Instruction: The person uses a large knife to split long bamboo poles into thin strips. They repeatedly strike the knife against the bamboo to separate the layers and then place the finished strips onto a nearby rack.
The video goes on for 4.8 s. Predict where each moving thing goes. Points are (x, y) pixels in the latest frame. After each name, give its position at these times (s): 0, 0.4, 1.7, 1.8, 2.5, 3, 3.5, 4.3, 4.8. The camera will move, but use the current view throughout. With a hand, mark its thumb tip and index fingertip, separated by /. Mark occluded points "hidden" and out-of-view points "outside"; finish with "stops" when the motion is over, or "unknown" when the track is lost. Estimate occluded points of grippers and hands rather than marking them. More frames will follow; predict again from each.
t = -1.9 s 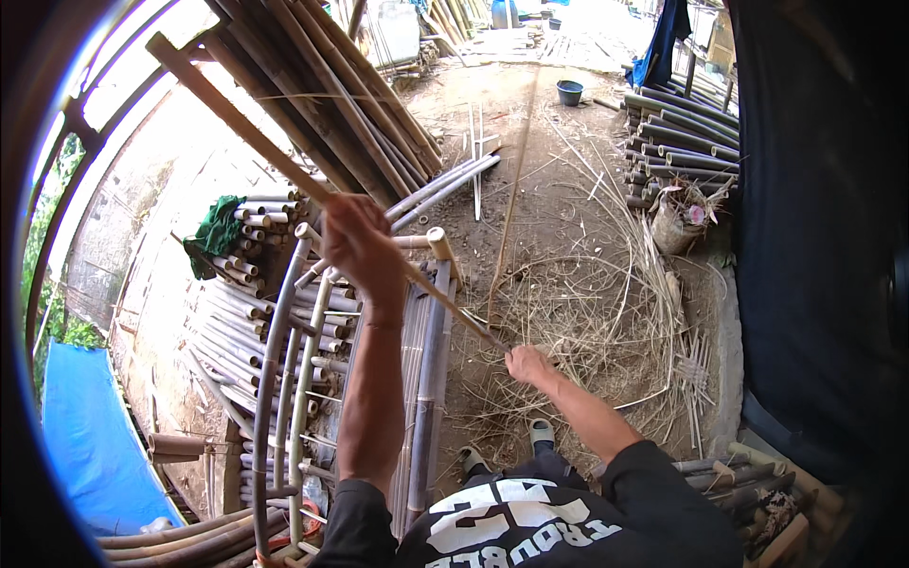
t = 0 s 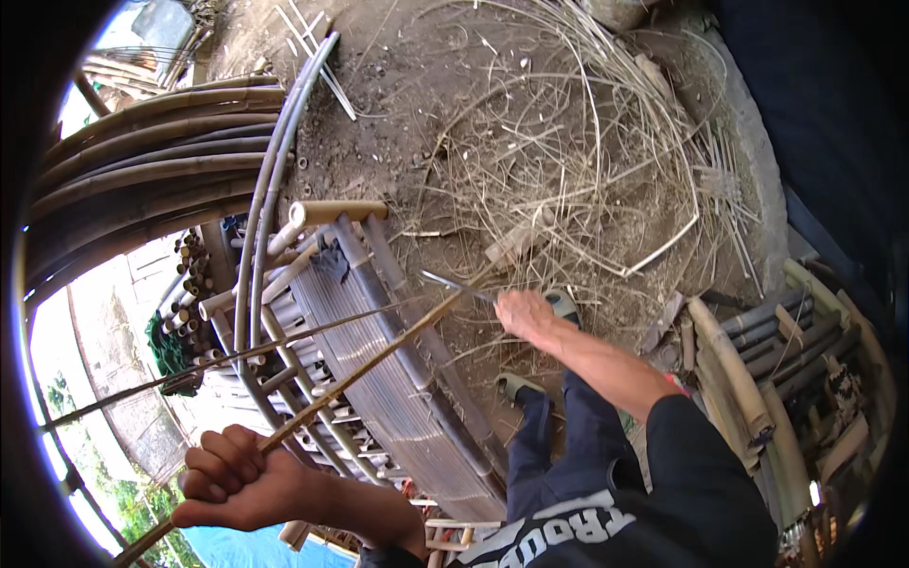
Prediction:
large knife with wooden handle: (476, 291) (635, 288) (373, 565) (352, 566) (366, 524) (406, 528) outside outside (410, 562)
long bamboo strip: (348, 381) (309, 386) (372, 564) (347, 559) (344, 530) (455, 494) (353, 567) (468, 486) (347, 545)
right hand: (507, 305)/(512, 310) (654, 305)/(655, 308) outside/(382, 545) outside/(390, 540) (397, 554)/(437, 513) outside/(553, 477) outside/(450, 565) outside/(655, 539) outside/(482, 554)

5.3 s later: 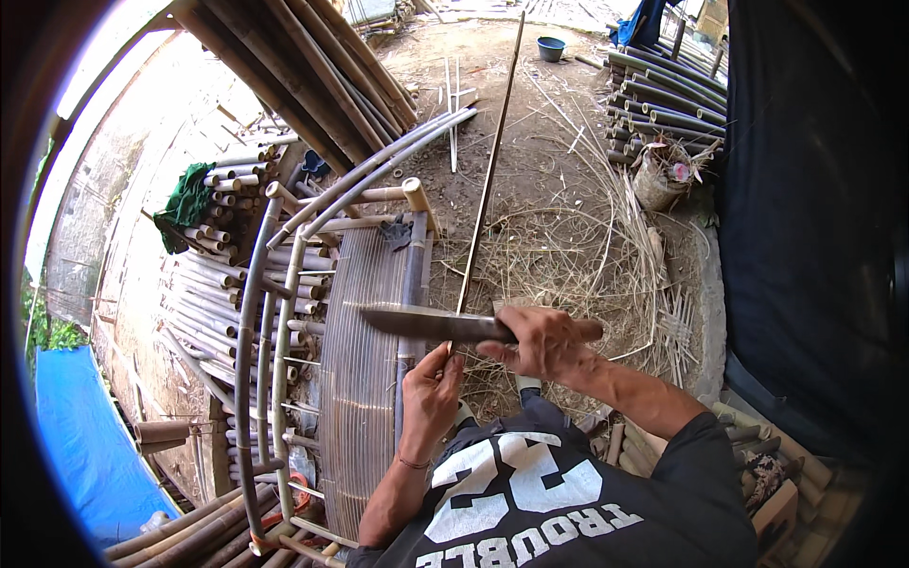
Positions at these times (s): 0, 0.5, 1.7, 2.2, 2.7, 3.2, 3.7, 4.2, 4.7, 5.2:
large knife with wooden handle: (469, 328) (553, 206) (649, 134) (628, 112) (473, 295) (530, 214) (610, 132) (646, 112) (682, 107) (526, 232)
long bamboo strip: (473, 248) (525, 263) (562, 282) (506, 254) (492, 236) (516, 255) (546, 266) (556, 269) (398, 244) (402, 317)
left hand: (460, 360)/(461, 345) (467, 422)/(468, 407) (423, 484)/(421, 493) (437, 430)/(443, 413) (462, 332)/(480, 330) (474, 384)/(487, 366) (424, 486)/(441, 476) (418, 490)/(428, 495) (380, 418)/(381, 405) (456, 280)/(458, 265)
right hand: (483, 347)/(511, 326) (562, 230)/(582, 244) (663, 158)/(672, 168) (646, 152)/(654, 165) (485, 331)/(511, 311) (543, 239)/(564, 245) (633, 171)/(636, 189) (658, 145)/(665, 158) (669, 119)/(672, 143) (497, 237)/(491, 251)

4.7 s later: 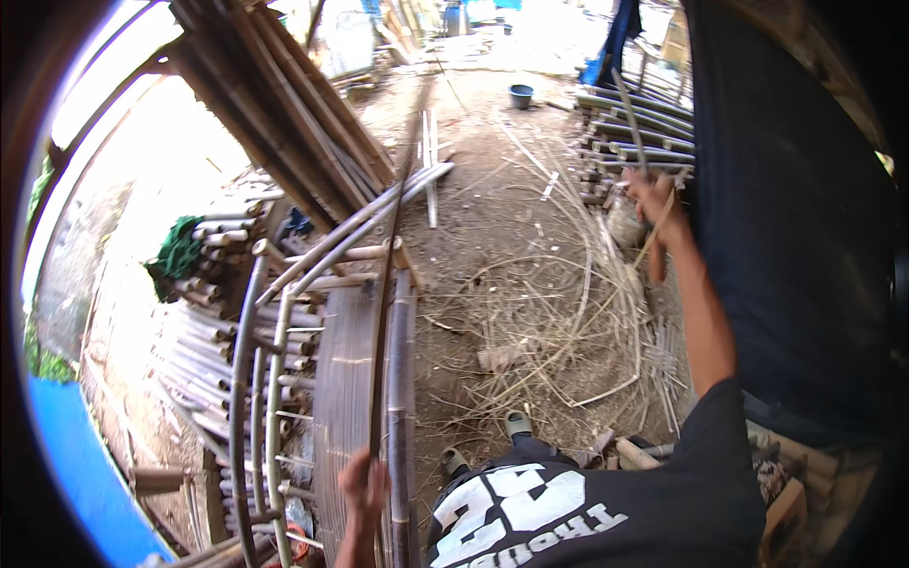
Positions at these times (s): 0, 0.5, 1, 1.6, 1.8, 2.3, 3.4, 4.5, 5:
large knife with wooden handle: (639, 153) (499, 289) (528, 254) (457, 325) (462, 319) (482, 314) (567, 196) (474, 306) (479, 331)
long bamboo strip: (385, 305) (391, 372) (485, 279) (464, 292) (466, 288) (489, 281) (499, 275) (468, 290) (487, 291)
left hand: (376, 462)/(375, 451) (438, 337)/(440, 323) (440, 398)/(451, 388) (454, 398)/(455, 382) (454, 400)/(453, 385) (462, 426)/(461, 407) (427, 479)/(436, 460) (444, 414)/(455, 392) (454, 432)/(465, 411)
right hand: (627, 167)/(632, 189) (473, 296)/(469, 309) (505, 240)/(514, 253) (476, 349)/(503, 342) (481, 340)/(508, 335) (499, 334)/(519, 322) (575, 225)/(582, 238) (486, 331)/(511, 324) (503, 340)/(522, 329)

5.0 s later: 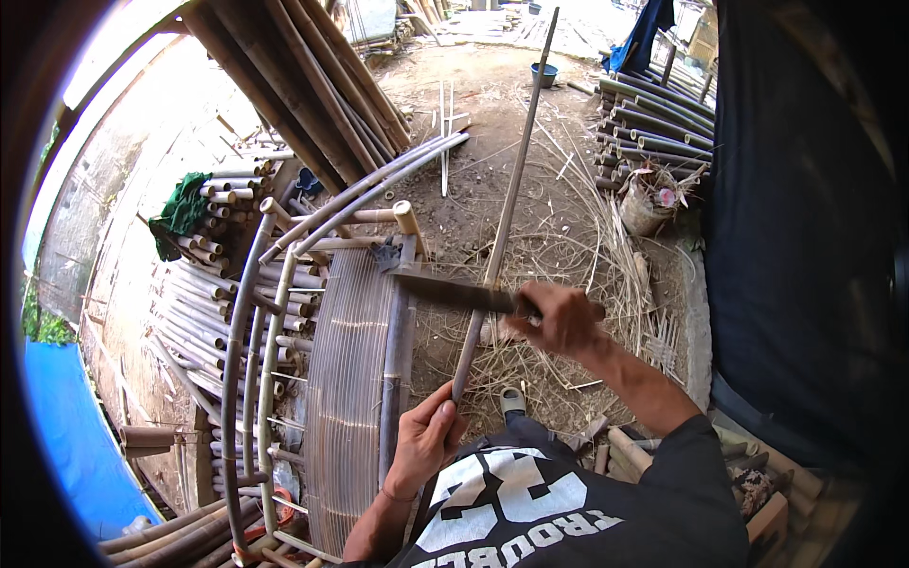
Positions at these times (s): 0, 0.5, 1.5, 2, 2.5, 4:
large knife with wooden handle: (486, 298) (529, 229) (626, 139) (591, 180) (487, 271) (461, 306)
long bamboo strip: (497, 256) (503, 260) (538, 275) (449, 286) (491, 278) (464, 266)
left hand: (452, 403)/(464, 382) (438, 434)/(455, 413) (375, 512)/(392, 512) (404, 422)/(430, 414) (439, 393)/(467, 374) (431, 385)/(456, 385)
right hand: (511, 309)/(530, 300) (545, 251)/(565, 252) (641, 161)/(659, 160) (608, 215)/(617, 225) (501, 300)/(527, 300) (474, 329)/(499, 313)

